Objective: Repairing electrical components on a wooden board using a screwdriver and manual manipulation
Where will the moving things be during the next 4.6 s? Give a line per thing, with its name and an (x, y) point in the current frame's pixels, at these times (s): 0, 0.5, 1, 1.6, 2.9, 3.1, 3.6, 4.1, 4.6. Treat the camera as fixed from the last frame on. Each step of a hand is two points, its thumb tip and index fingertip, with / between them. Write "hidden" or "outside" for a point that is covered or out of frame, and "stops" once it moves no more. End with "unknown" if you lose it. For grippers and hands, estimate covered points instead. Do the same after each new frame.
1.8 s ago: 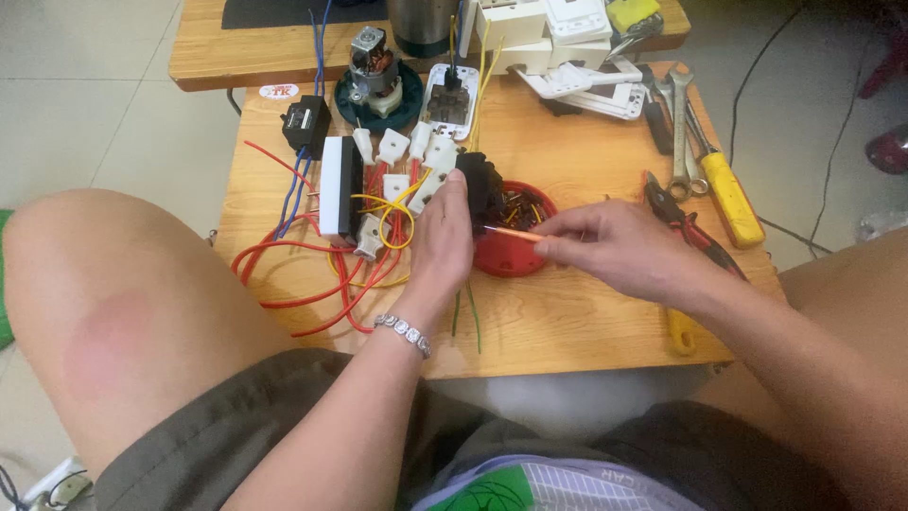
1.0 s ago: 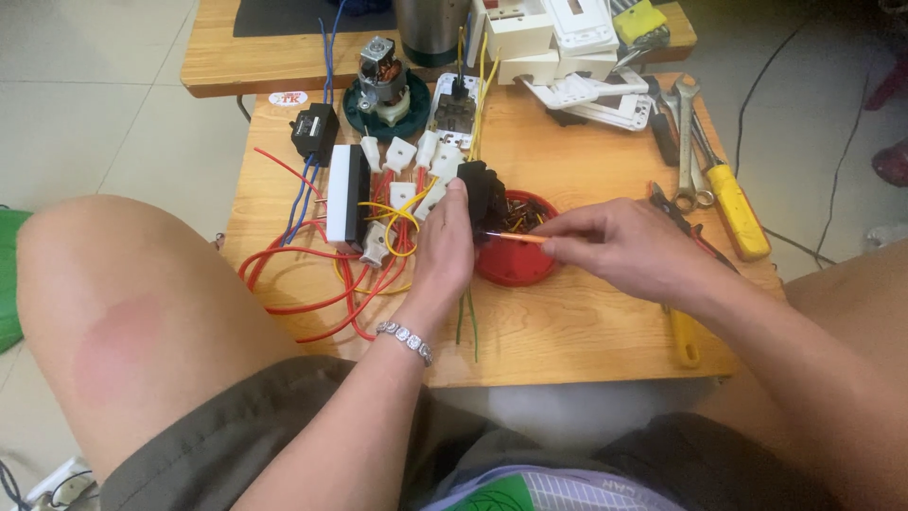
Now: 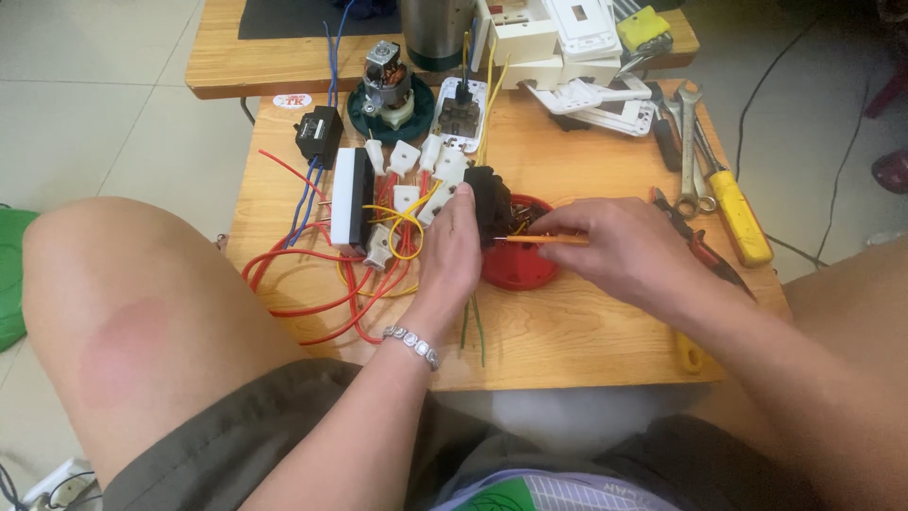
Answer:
black circuit breaker with yellow wires: (488, 200) (452, 179) (455, 180) (439, 175) (447, 177) (447, 178) (447, 175) (454, 173) (460, 177)
small orange screwdriver: (546, 240) (533, 244) (525, 245) (662, 214) (554, 216) (515, 232) (538, 204) (514, 226) (515, 222)
short green wire: (480, 328) (491, 287) (497, 297) (657, 289) (662, 300) stops
short green wire: (464, 324) (474, 289) (484, 292) (476, 280) (475, 290) (473, 289) (472, 288) (458, 288) (455, 296)
small crumpled white scrap: hidden (607, 228) (607, 228) (607, 229) (515, 236) (486, 247) stops
left hand: (462, 179)/(477, 203) (422, 161)/(476, 192) (421, 160)/(472, 185) (404, 171)/(458, 182) (416, 164)/(462, 189) (419, 162)/(461, 188) (412, 164)/(462, 188) (419, 165)/(465, 196) (425, 164)/(468, 205)
right hand: (547, 259)/(539, 235) (506, 265)/(510, 286) (492, 276)/(497, 283) (623, 240)/(645, 247) (520, 246)/(522, 229) (496, 256)/(493, 238) (516, 236)/(514, 208) (530, 252)/(514, 214) (537, 237)/(518, 220)

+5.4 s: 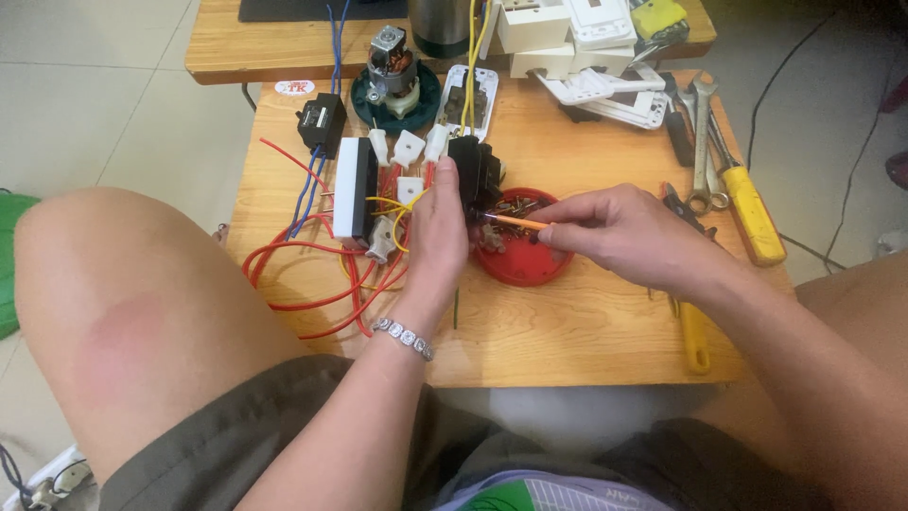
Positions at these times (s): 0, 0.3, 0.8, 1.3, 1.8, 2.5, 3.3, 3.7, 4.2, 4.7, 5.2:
black circuit breaker with yellow wires: (474, 173) (480, 177) (483, 179) (487, 180) (489, 179) (490, 178) (498, 185) stops
small orange screwdriver: (529, 224) (533, 227) (534, 230) (536, 230) (538, 232) (537, 231) (543, 237) (544, 240) (552, 239) (544, 245) (539, 239)
left hand: (448, 158)/(479, 192) (453, 162)/(479, 191) (460, 164)/(482, 188) (466, 165)/(485, 191) (464, 164)/(487, 191) (470, 161)/(491, 191) (473, 166)/(496, 200) (475, 163)/(496, 191) (480, 161)/(495, 187) stops
right hand: (554, 238)/(535, 229) (556, 241)/(540, 231) (560, 229)/(541, 241) (556, 237)/(547, 235) (553, 246)/(549, 240) (555, 242)/(549, 247) (563, 239)/(551, 253) (556, 234)/(542, 241) (552, 257)/(539, 241) (551, 236)/(543, 263) (550, 246)/(542, 251)

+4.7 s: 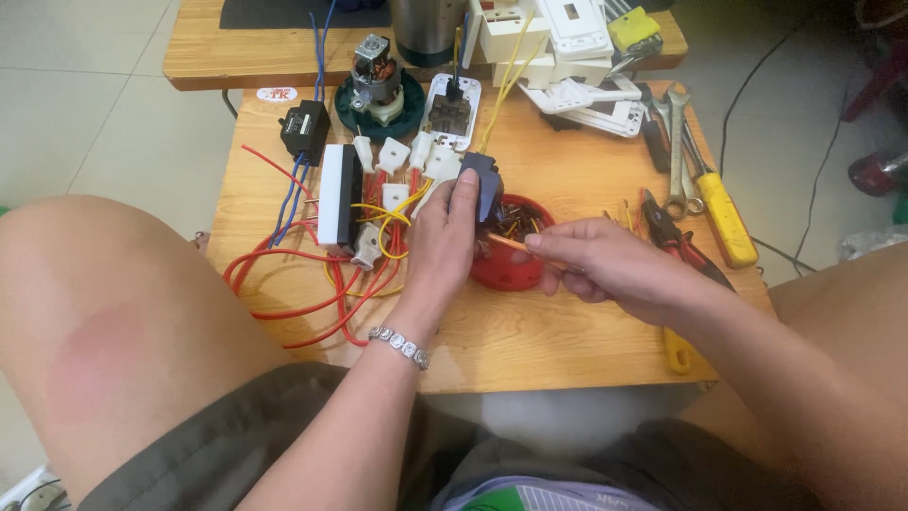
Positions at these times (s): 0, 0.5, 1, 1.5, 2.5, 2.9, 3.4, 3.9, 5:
black circuit breaker with yellow wires: (482, 189) (481, 188) (480, 185) (487, 187) (490, 185) (486, 190) (453, 169) (444, 170) (492, 183)
small orange screwdriver: (528, 248) (523, 242) (532, 244) (529, 249) (541, 254) (537, 259) (521, 212) (499, 222) (528, 243)
short green wire: hidden hidden hidden hidden hidden hidden (472, 290) (453, 286) hidden
left hand: (473, 172)/(480, 190) (469, 170)/(477, 188) (473, 169)/(478, 186) (474, 168)/(481, 182) (475, 171)/(484, 185) (472, 173)/(482, 190) (424, 150)/(459, 167) (404, 151)/(452, 178) (480, 165)/(487, 177)
right hand: (535, 239)/(527, 266) (534, 248)/(526, 254) (534, 262)/(527, 256) (536, 249)/(521, 263) (541, 236)/(547, 263) (537, 242)/(552, 261) (505, 226)/(506, 246) (512, 240)/(497, 228) (530, 241)/(505, 245)

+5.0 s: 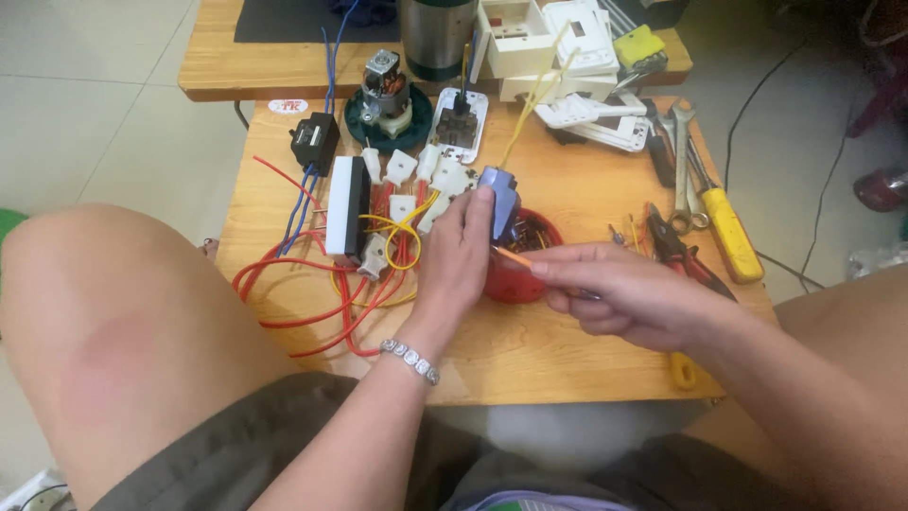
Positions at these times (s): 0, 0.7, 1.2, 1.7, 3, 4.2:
black circuit breaker with yellow wires: (498, 204) (494, 207) (475, 194) (476, 196) (486, 200) (435, 181)
small orange screwdriver: (532, 264) (536, 262) (529, 250) (521, 248) (542, 249) (547, 261)
left hand: (486, 187)/(492, 198) (478, 187)/(485, 203) (462, 180)/(472, 196) (463, 183)/(473, 197) (468, 184)/(476, 188) (408, 168)/(430, 171)
right hand: (535, 262)/(510, 265) (535, 279)/(514, 253) (534, 270)/(519, 236) (536, 255)/(522, 254) (546, 273)/(534, 246) (503, 296)/(511, 288)

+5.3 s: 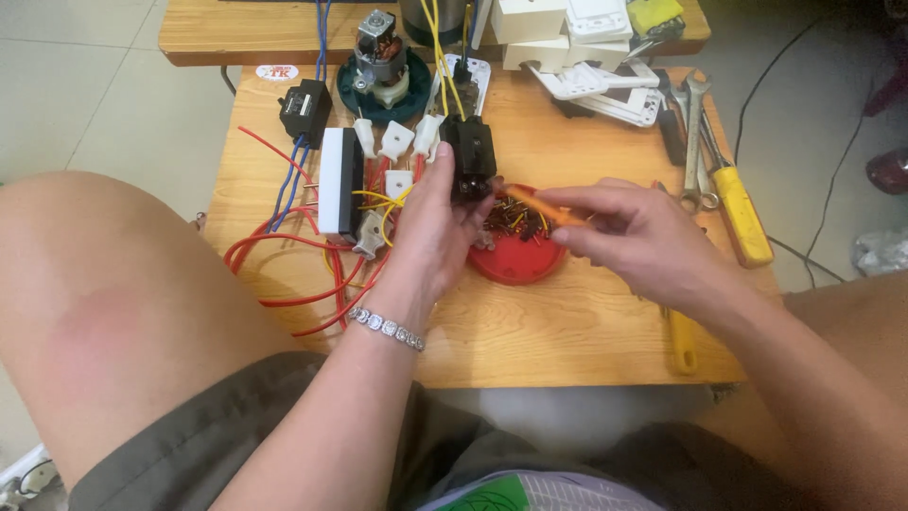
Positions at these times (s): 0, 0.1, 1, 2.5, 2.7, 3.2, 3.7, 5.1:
black circuit breaker with yellow wires: (470, 156) (471, 158) (482, 157) (479, 155) (482, 158) (483, 161) (483, 162) (487, 171)
small orange screwdriver: (548, 210) (539, 212) (524, 216) (510, 220) (516, 220) (517, 223) (519, 226) (525, 234)
left hand: (439, 140)/(465, 150) (442, 139)/(466, 149) (462, 147)/(469, 133) (460, 147)/(460, 125) (467, 148)/(465, 126) (468, 153)/(468, 129) (469, 153)/(467, 131) (463, 160)/(466, 142)
right hand: (560, 242)/(549, 196) (554, 238)/(541, 200) (545, 234)/(529, 208) (526, 227)/(518, 236) (535, 228)/(527, 234) (527, 232)/(526, 237) (520, 239)/(520, 234) (529, 230)/(515, 239)

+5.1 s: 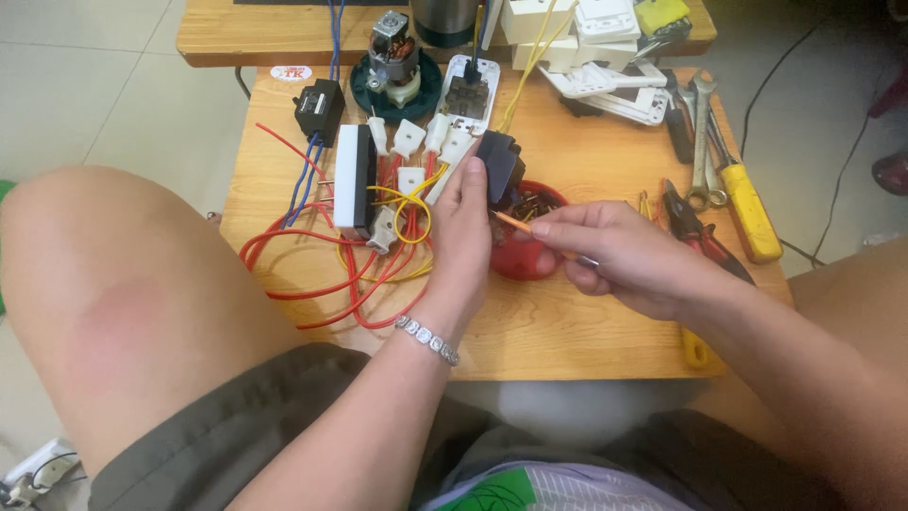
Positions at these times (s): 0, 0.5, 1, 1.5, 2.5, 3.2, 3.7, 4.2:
black circuit breaker with yellow wires: (498, 169) (498, 159) (510, 175) (502, 195) (481, 142) (484, 154) (495, 149) (504, 151)
small orange screwdriver: (536, 231) (555, 253) (614, 148) (562, 214) (560, 191) (547, 183) (537, 192) (543, 196)
left hand: (475, 158)/(476, 141) (476, 151)/(471, 136) (494, 144)/(494, 159) (490, 132)/(489, 182) (471, 143)/(480, 152) (456, 153)/(491, 171) (464, 158)/(491, 179) (479, 160)/(493, 171)
right hand: (541, 227)/(526, 236) (539, 223)/(518, 248) (587, 168)/(572, 127) (539, 246)/(543, 238) (562, 213)/(558, 179) (571, 195)/(555, 185) (564, 207)/(545, 200) (569, 206)/(550, 202)

